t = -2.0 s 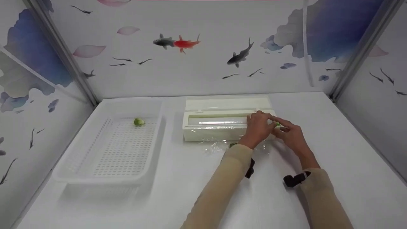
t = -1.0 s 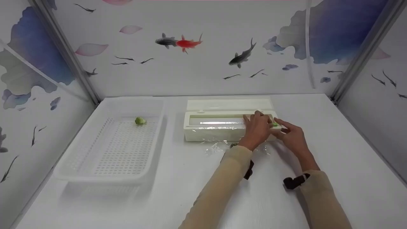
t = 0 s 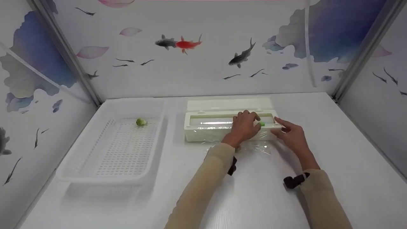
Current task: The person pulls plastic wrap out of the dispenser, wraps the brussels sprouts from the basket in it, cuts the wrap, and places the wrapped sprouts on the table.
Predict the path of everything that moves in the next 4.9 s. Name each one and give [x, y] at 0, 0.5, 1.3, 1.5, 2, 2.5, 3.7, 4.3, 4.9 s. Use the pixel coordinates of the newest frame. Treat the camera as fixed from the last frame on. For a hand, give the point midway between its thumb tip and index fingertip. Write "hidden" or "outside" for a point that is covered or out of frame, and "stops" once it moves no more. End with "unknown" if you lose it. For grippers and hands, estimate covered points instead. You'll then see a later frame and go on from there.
green slide cutter: [261, 123] [258, 124] [222, 125] [204, 126] [188, 126] stops
sheet of clear plastic wrap: [248, 144] [248, 144] [248, 144] [248, 144] [248, 144] [248, 144] [234, 141] stops
left hand: [263, 124] [260, 125] [224, 125] [206, 125] [185, 124] [198, 121] [196, 135] [199, 133] [202, 135]

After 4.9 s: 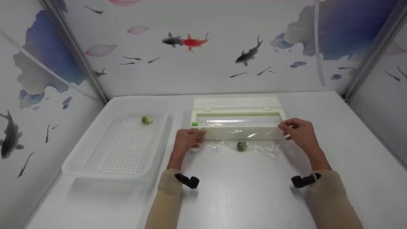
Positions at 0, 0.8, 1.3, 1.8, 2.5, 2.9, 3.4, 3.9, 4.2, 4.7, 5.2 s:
sheet of clear plastic wrap: [242, 138] [242, 138] [242, 145] stops
left hand: [208, 133] [208, 135] [206, 147] [204, 153] [202, 153] [222, 140] [242, 140] [244, 148] [242, 146] [242, 149] [244, 150]
right hand: [281, 126] [282, 132] [283, 141] [283, 150] [282, 143] [271, 134] [253, 138] [246, 147] [247, 147] [245, 147] [244, 149]

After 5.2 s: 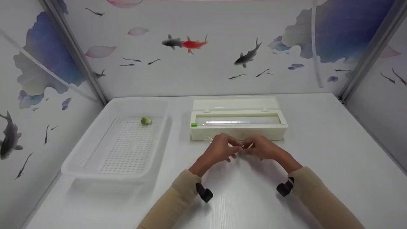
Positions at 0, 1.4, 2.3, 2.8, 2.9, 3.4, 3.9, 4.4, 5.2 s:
sheet of clear plastic wrap: [242, 148] [242, 167] [241, 158] [242, 158] [241, 159] [240, 158] [237, 158] [238, 157] [239, 160]
brussels sprout: [242, 149] [241, 167] stops
left hand: [243, 150] [243, 163] [240, 164] [241, 170] [242, 170] [243, 165] stops
right hand: [243, 150] [246, 169] [243, 168] [243, 170] [243, 171] [243, 170] [243, 165] stops

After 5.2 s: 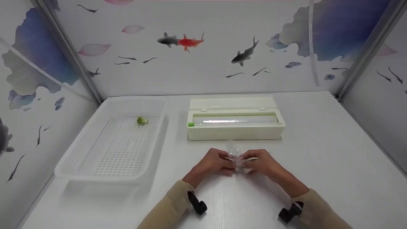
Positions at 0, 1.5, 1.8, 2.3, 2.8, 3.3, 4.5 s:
sheet of clear plastic wrap: [237, 160] [242, 166] [243, 167] [241, 170] stops

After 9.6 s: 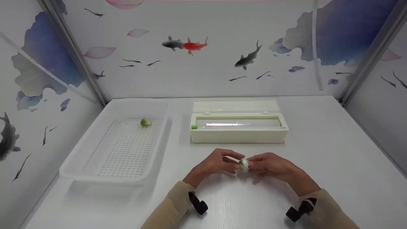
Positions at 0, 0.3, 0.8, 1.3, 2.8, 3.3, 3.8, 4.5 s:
sheet of clear plastic wrap: [244, 165] [248, 161] [269, 147] [283, 140] [305, 155] stops
brussels sprout: [244, 165] [247, 161] [269, 147] [283, 141] [305, 155] stops
left hand: [244, 162] [250, 158] [270, 147] [282, 140] [303, 154] [304, 156] [292, 155] [254, 146]
right hand: [248, 163] [253, 157] [275, 145] [288, 140] [308, 154] [309, 156] [309, 153] [301, 138]

